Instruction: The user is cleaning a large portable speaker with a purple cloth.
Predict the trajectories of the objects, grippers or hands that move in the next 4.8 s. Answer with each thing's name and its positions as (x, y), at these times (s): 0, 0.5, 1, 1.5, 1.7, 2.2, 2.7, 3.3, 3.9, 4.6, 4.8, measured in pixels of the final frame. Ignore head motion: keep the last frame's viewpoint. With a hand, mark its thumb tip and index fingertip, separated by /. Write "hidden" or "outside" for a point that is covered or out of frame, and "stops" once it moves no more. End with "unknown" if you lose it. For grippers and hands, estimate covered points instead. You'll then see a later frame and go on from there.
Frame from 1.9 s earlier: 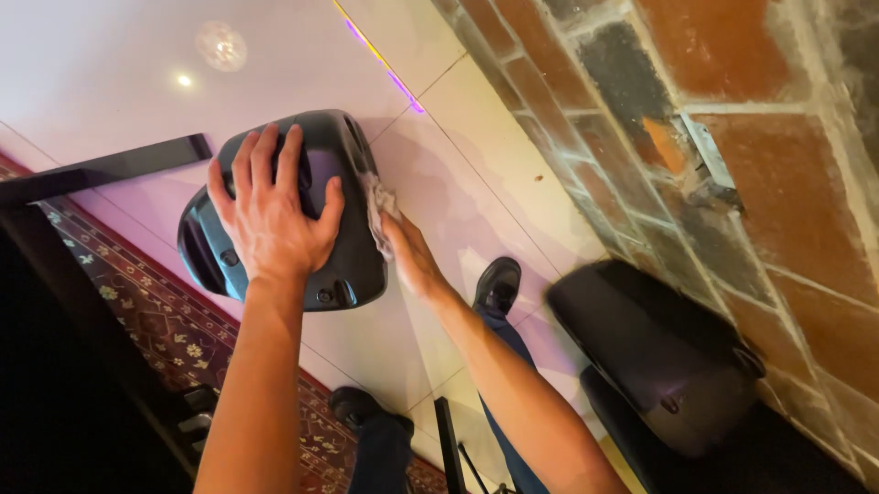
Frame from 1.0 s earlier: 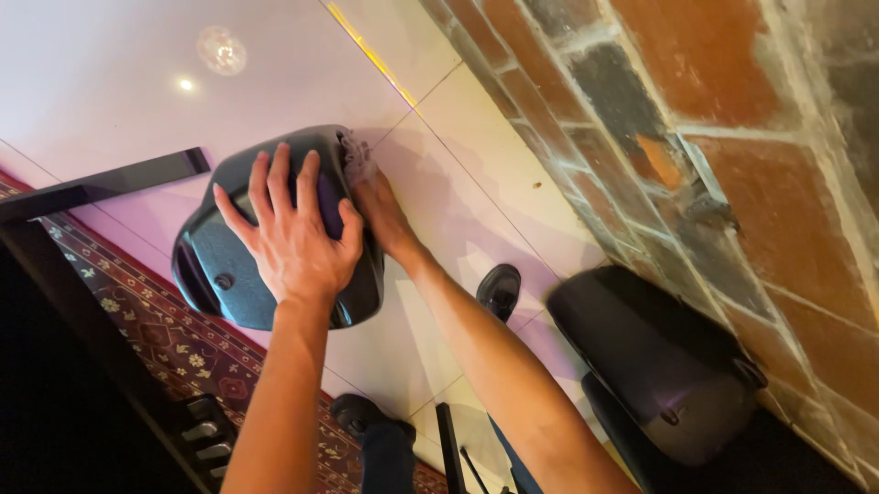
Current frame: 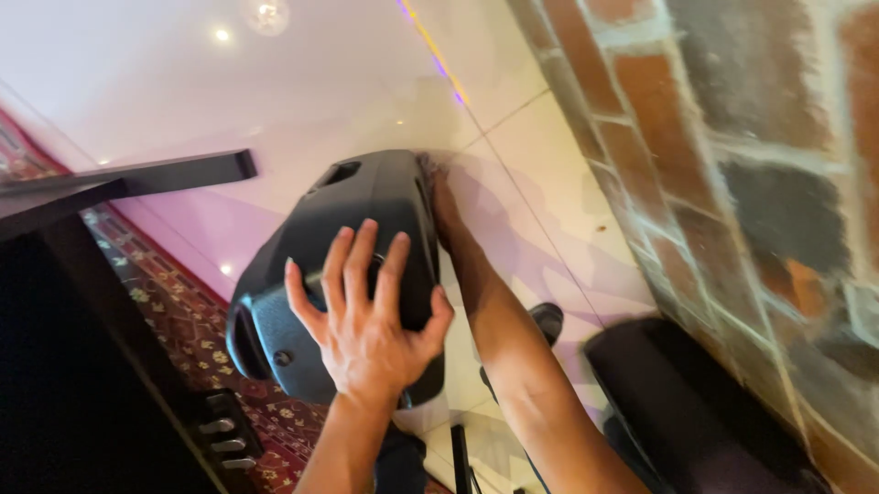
small black portable speaker: (341, 274) (366, 325) (378, 347) (374, 325) (370, 306) (363, 298) (353, 342) (362, 325) (367, 368) (353, 382) (353, 378)
purple cloth: (429, 170) (447, 261) (442, 395) (445, 285) (447, 251) (451, 234) (444, 377) (487, 360) (484, 298) (431, 304) (424, 300)
left hand: (434, 287)/(402, 238) (452, 300)/(414, 244) (451, 365)/(447, 302) (446, 367)/(439, 310) (444, 362)/(437, 314) (440, 354)/(439, 309) (450, 374)/(436, 315) (386, 352)/(263, 297) (401, 412)/(279, 402) (426, 368)/(422, 329) (433, 357)/(399, 298)
right hand: (439, 168)/(415, 169) (453, 258)/(440, 232) (446, 419)/(454, 357) (462, 281)/(445, 257) (460, 243)/(442, 228) (459, 226)/(440, 217) (469, 366)/(433, 341) (477, 358)/(477, 317) (442, 330)/(479, 275) (442, 335)/(453, 287) (427, 334)/(427, 290)

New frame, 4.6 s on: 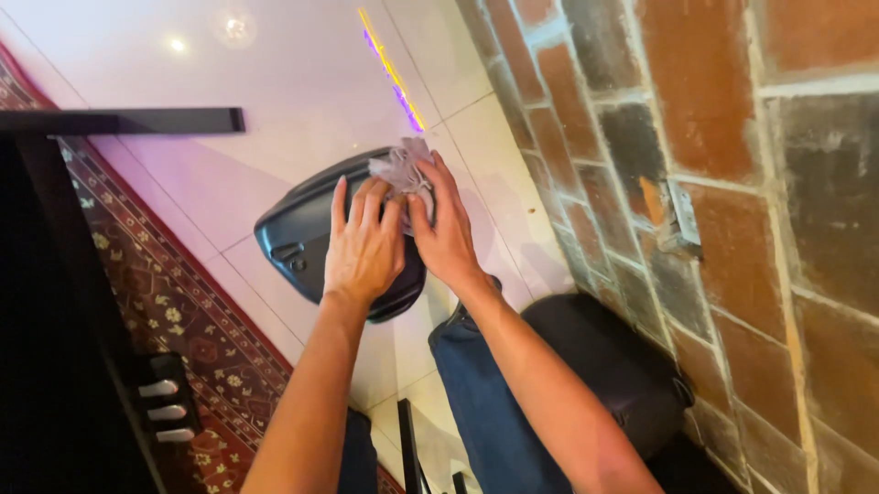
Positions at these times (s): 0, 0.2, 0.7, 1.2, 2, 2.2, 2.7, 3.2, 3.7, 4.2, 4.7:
small black portable speaker: (343, 233) (346, 225) (347, 196) (353, 174) (359, 204) (358, 218) (350, 223) (368, 204) (365, 191) (369, 213) (360, 220)
purple cloth: (407, 173) (401, 171) (404, 150) (395, 141) (419, 154) (430, 183) (431, 205) (432, 168) (416, 162) (436, 189) (440, 242)
left hand: (399, 228)/(399, 193) (406, 213)/(385, 163) (423, 206)/(391, 152) (424, 199)/(395, 153) (415, 201)/(400, 156) (413, 205)/(401, 160) (420, 227)/(421, 187) (439, 232)/(437, 192) (430, 226)/(430, 193) (438, 234)/(434, 196) (436, 263)/(441, 232)
right hand: (413, 197)/(423, 161) (402, 195)/(403, 166) (416, 150)/(423, 147) (398, 137)/(391, 141) (430, 163)/(432, 161) (431, 193)/(431, 177) (426, 223)/(440, 196) (435, 171)/(421, 169) (422, 162)/(406, 163) (446, 199)/(431, 194) (444, 252)/(439, 232)

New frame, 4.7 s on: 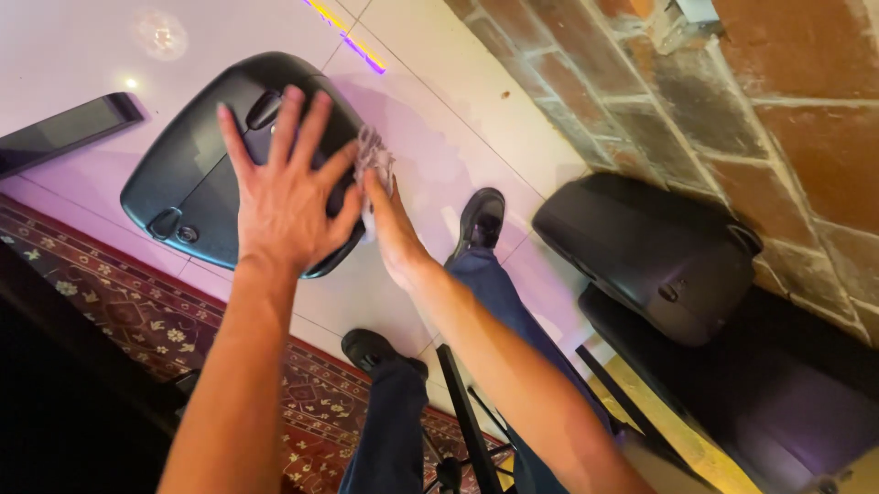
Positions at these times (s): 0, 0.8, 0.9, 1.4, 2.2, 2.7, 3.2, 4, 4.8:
small black portable speaker: (244, 167) (253, 152) (251, 154) (244, 160) (236, 199) stops
purple cloth: (372, 165) (366, 114) (365, 117) (387, 152) hidden hidden outside outside outside
right hand: (374, 174)/(373, 155) (369, 121)/(349, 114) (372, 114)/(353, 108) (395, 136)/(377, 127) unknown

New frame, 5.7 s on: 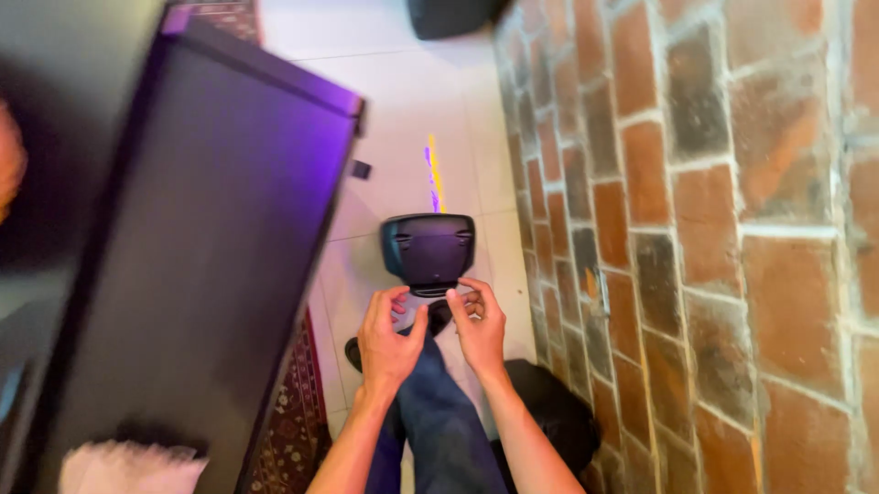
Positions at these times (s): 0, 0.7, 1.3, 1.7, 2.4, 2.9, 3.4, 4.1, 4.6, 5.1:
small black portable speaker: (429, 252) (438, 238) (438, 240) (438, 243) (438, 236) (439, 240) (461, 212) (487, 83) (491, 40) (487, 32)
left hand: (422, 306)/(403, 286) (444, 252)/(440, 235) (445, 257)/(452, 233) (441, 256)/(440, 205) (442, 248)/(407, 212) (443, 249)/(403, 225) (470, 216)/(422, 200) (500, 68)/(452, 64) (505, 24)/(462, 24) (501, 14)/(457, 14)
right hand: (449, 293)/(459, 280) (442, 276)/(450, 279) (433, 274)/(454, 291) (438, 271)/(458, 286) (454, 254)/(482, 251) (449, 250)/(484, 231) (477, 213)/(508, 187) (507, 73)/(533, 46) (510, 25)/(532, 2) (506, 6)/outside

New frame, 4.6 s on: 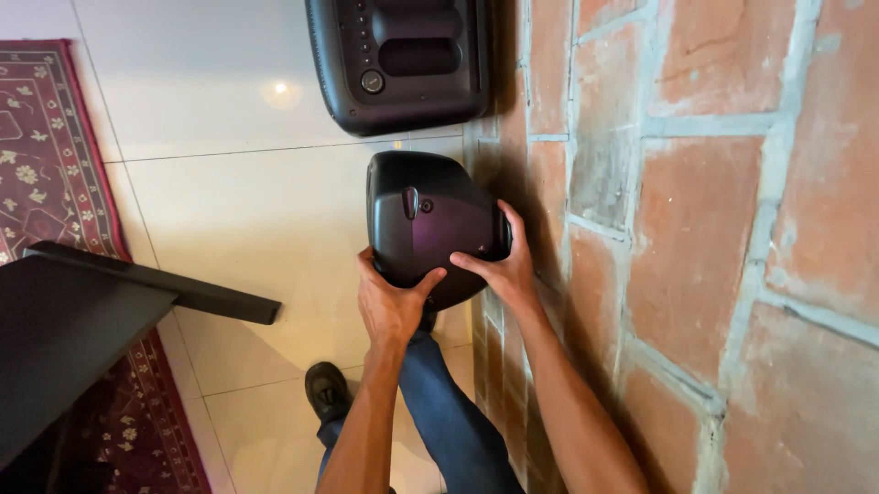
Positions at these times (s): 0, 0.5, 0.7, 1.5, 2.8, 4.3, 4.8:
small black portable speaker: (433, 228) (429, 210) (428, 209) (422, 216) stops
left hand: (443, 272)/(375, 248) (441, 244)/(370, 223) (439, 245)/(369, 221) outside unknown
right hand: (454, 258)/(499, 202) (452, 229)/(492, 175) (448, 230)/(492, 174) outside/(531, 493) outside unknown

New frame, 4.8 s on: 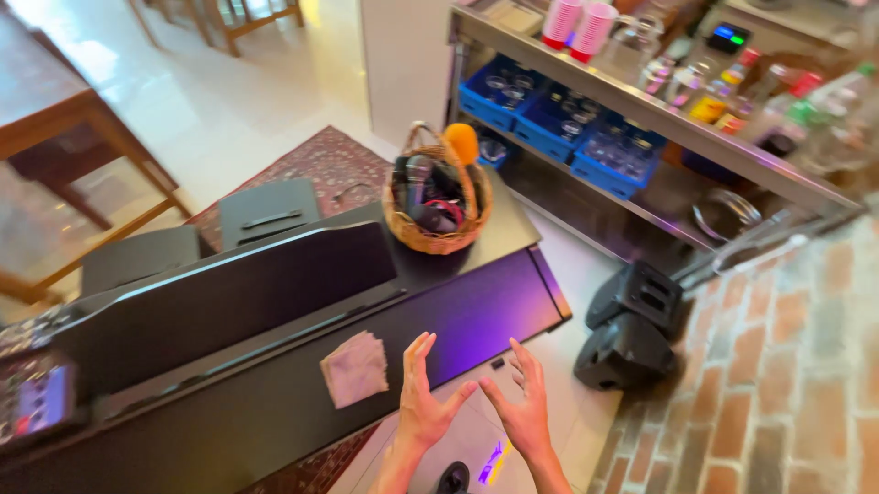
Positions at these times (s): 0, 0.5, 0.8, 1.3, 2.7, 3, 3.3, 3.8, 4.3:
left hand: (474, 384)/(432, 336) (580, 414)/(566, 349) (597, 484)/(622, 425) outside outside outside outside outside outside
right hand: (483, 381)/(513, 340) (587, 427)/(638, 417) outside outside outside outside outside outside outside

